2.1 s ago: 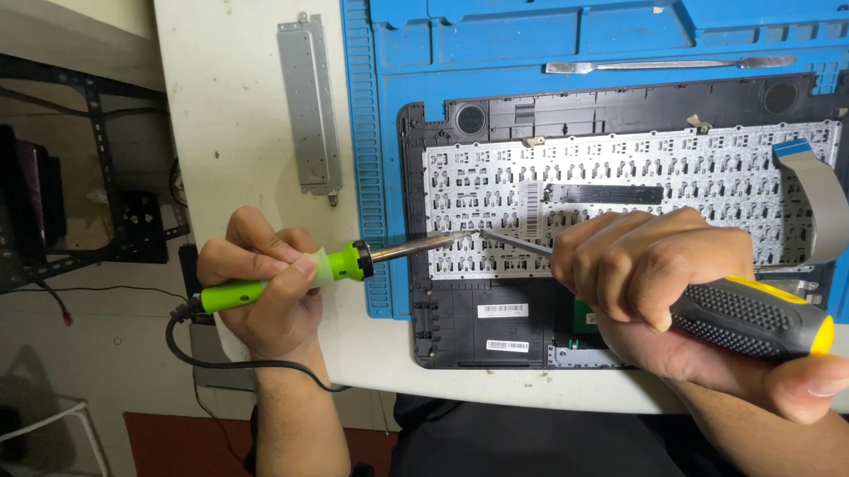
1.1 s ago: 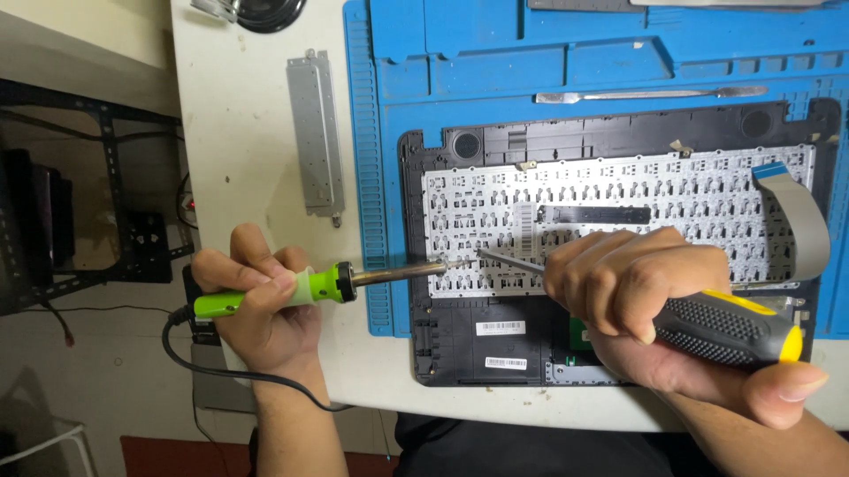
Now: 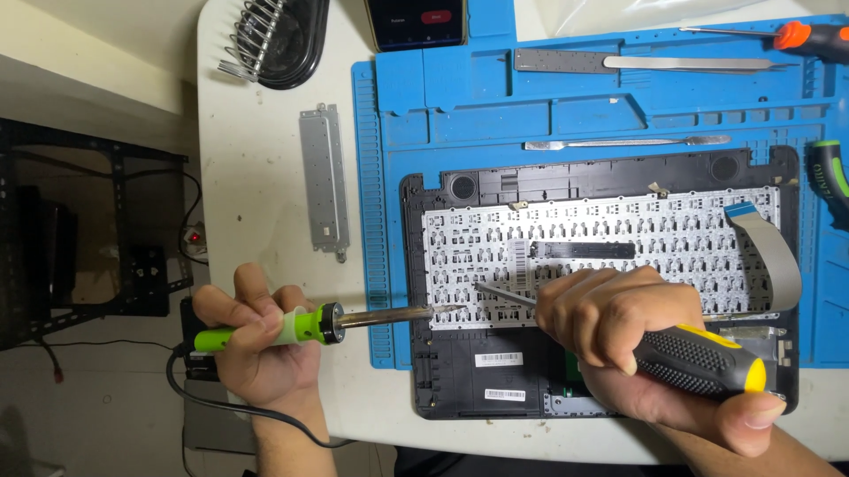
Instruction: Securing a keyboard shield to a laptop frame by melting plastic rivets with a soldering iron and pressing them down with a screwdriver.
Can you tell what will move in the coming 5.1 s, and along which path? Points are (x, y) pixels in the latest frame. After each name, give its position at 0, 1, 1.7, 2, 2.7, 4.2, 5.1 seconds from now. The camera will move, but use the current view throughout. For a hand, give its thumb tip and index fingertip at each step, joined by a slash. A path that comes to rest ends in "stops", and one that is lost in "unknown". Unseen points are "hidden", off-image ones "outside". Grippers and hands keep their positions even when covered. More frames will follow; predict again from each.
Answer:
black and yellow screwdriver: (641, 347) (684, 357) (709, 398) (671, 391) (654, 426) (615, 404) (604, 405)
right hand: (777, 430)/(634, 370) outside/(683, 377) outside/(713, 415) outside/(681, 408) outside/(664, 438) outside/(629, 420) outside/(615, 421)

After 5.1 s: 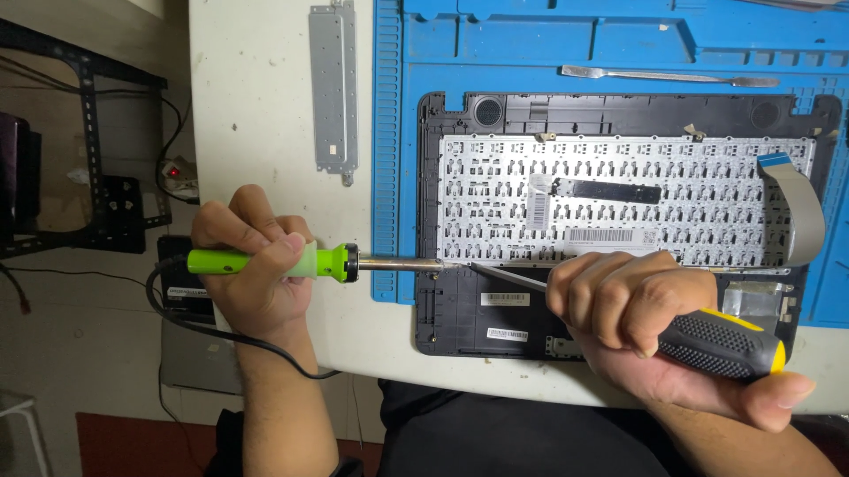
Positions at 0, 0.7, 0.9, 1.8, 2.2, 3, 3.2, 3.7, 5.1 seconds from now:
black and yellow screwdriver: (650, 326) (632, 337) (630, 343) (641, 324) stops
left hand: (293, 238)/(256, 256) (299, 238)/(262, 259) (307, 236)/(272, 256) (309, 240)/(276, 263) (305, 240)/(269, 261) stops
right hand: (805, 408)/(646, 350) (772, 427)/(627, 366) (753, 440)/(631, 369) (780, 399)/(640, 349) (789, 405)/(643, 349) (784, 402)/(641, 350) (766, 403)/(638, 353) (771, 392)/(639, 358) (784, 413)/(640, 355)

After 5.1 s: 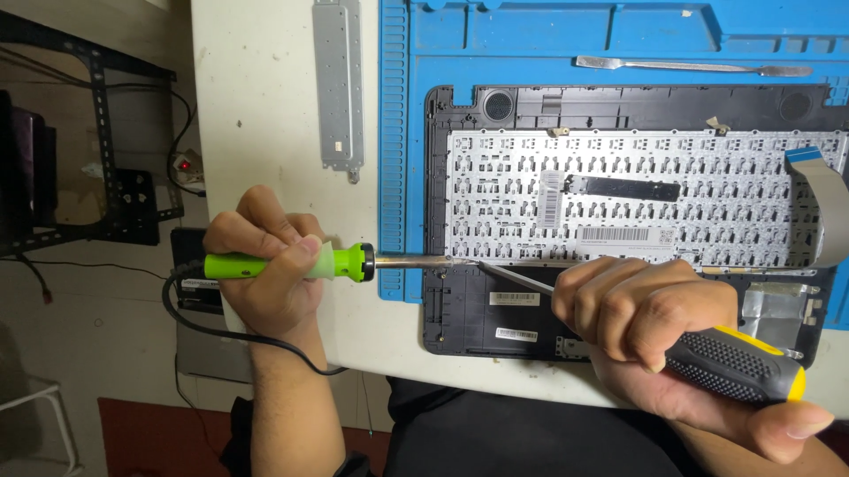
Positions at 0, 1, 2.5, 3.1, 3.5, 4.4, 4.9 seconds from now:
green soldering iron: (344, 262) (313, 259) (321, 251) (361, 261) (383, 263) (386, 265) (388, 267)
black and yellow screwdriver: (661, 341) (675, 342) (752, 356) (747, 364) (758, 357) (751, 356) (750, 351)
left hand: (309, 239)/(272, 261) (267, 236)/(233, 257) (274, 229)/(238, 252) (326, 236)/(286, 258) (354, 238)/(322, 260) (359, 240)/(329, 263) (362, 245)/(332, 265)
right hand: (820, 445)/(657, 363) outside/(661, 371) outside/(740, 375) outside/(726, 379) outside/(736, 373) outside/(730, 377) outside/(733, 375)

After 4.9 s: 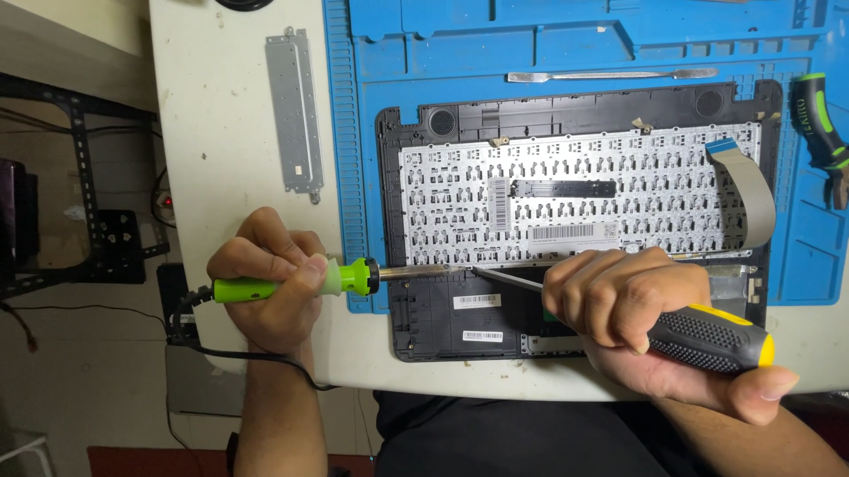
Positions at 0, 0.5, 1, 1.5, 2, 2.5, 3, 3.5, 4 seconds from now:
green soldering iron: (345, 278) (343, 277) (343, 276) (317, 272) (252, 247) (126, 164) (208, 142) (298, 164) (329, 195)
black and yellow screwdriver: (641, 319) (640, 318) (641, 318) (645, 320) outside outside outside (628, 219) (697, 243)
black plastic strip: (562, 188) (562, 188) (562, 188) (562, 188) (562, 188) (562, 188) (562, 188) (554, 192) (584, 200)
left hand: (318, 259)/(289, 280) (315, 257)/(285, 278) (314, 255)/(285, 279) (277, 254)/(240, 272) (187, 236)/(174, 278) (112, 219)/(99, 229) (131, 180)/(135, 192) (257, 161)/(232, 177) (288, 183)/(257, 201)
right hand: (790, 405)/(646, 347) (781, 388)/(645, 340) (785, 388)/(647, 340) (794, 395)/(647, 343) outside/(845, 476) (827, 374)/outside (753, 216)/(793, 146) (592, 250)/(559, 189) (610, 201)/(600, 189)

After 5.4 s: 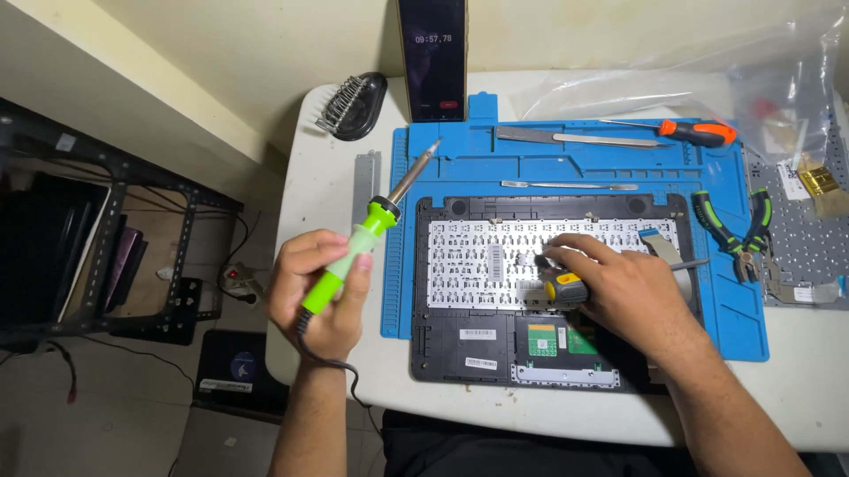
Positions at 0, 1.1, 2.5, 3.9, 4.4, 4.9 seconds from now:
green soldering iron: (373, 227) (305, 157) (331, 143) (292, 178) (363, 271) (387, 279)
black and yellow screwdriver: (604, 282) (613, 289) (613, 293) (634, 299) (602, 282) (597, 287)
left hand: (366, 258)/(343, 253) (305, 143)/(291, 145) (354, 131)/(334, 137) (316, 155)/(291, 169) (360, 254)/(341, 271) (382, 261)/(366, 277)
right hand: (584, 305)/(556, 258) (588, 296)/(555, 272) (576, 298)/(555, 273) (568, 283)/(565, 272) (572, 298)/(558, 258) (563, 294)/(551, 261)

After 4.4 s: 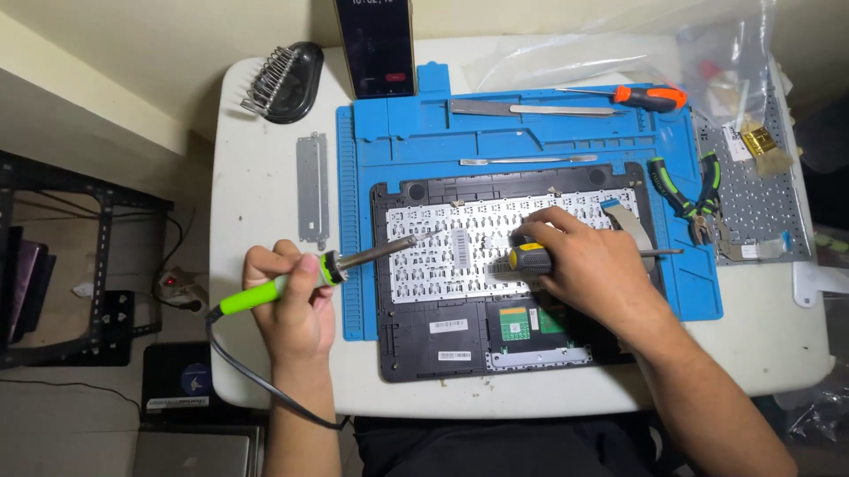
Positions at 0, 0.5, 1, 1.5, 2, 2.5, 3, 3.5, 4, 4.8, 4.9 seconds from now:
green soldering iron: (317, 272) (346, 277) (353, 280) (353, 279) (352, 281) stops
black and yellow screwdriver: (570, 257) (566, 263) (575, 276) stops
black plastic strip: (512, 240) (511, 248) (513, 256) (511, 256) stops
left hand: (311, 253)/(291, 275) (338, 258)/(321, 278) (346, 262)/(325, 282) stops
right hand: (541, 276)/(525, 236) (533, 273)/(520, 241) (519, 271)/(514, 248) stops

